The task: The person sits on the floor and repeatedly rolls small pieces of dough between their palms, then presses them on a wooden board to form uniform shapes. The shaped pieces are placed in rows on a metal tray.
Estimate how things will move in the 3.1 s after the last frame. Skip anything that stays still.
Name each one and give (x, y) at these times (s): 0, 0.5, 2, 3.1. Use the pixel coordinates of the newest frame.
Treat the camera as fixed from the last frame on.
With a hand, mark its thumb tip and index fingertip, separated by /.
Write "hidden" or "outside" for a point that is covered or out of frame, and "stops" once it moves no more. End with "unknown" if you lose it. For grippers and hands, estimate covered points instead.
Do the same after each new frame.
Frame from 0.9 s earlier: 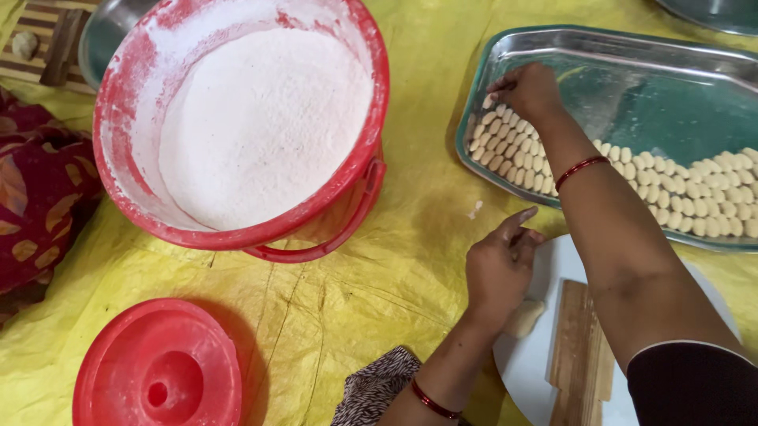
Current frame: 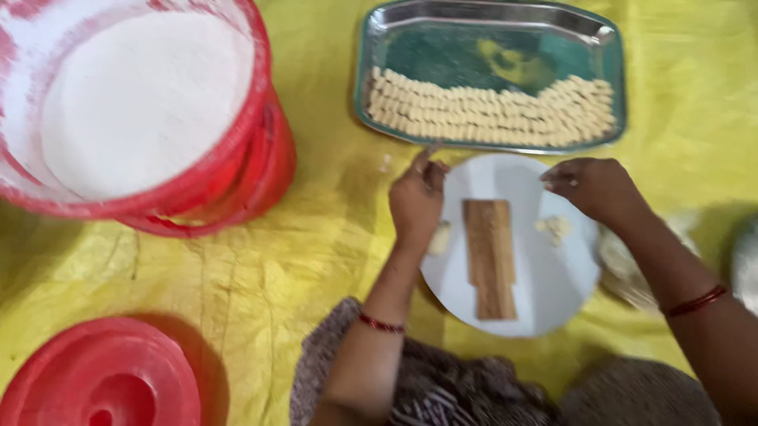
bunch of small dough pieces: (557, 228) (551, 219) (551, 224) (542, 216)
left hand: (437, 168)/(435, 153) (476, 246)/(483, 224) outside outside
right hand: (546, 187)/(543, 179) (536, 228)/(561, 211) (560, 223)/(561, 220) (539, 241)/(541, 229)

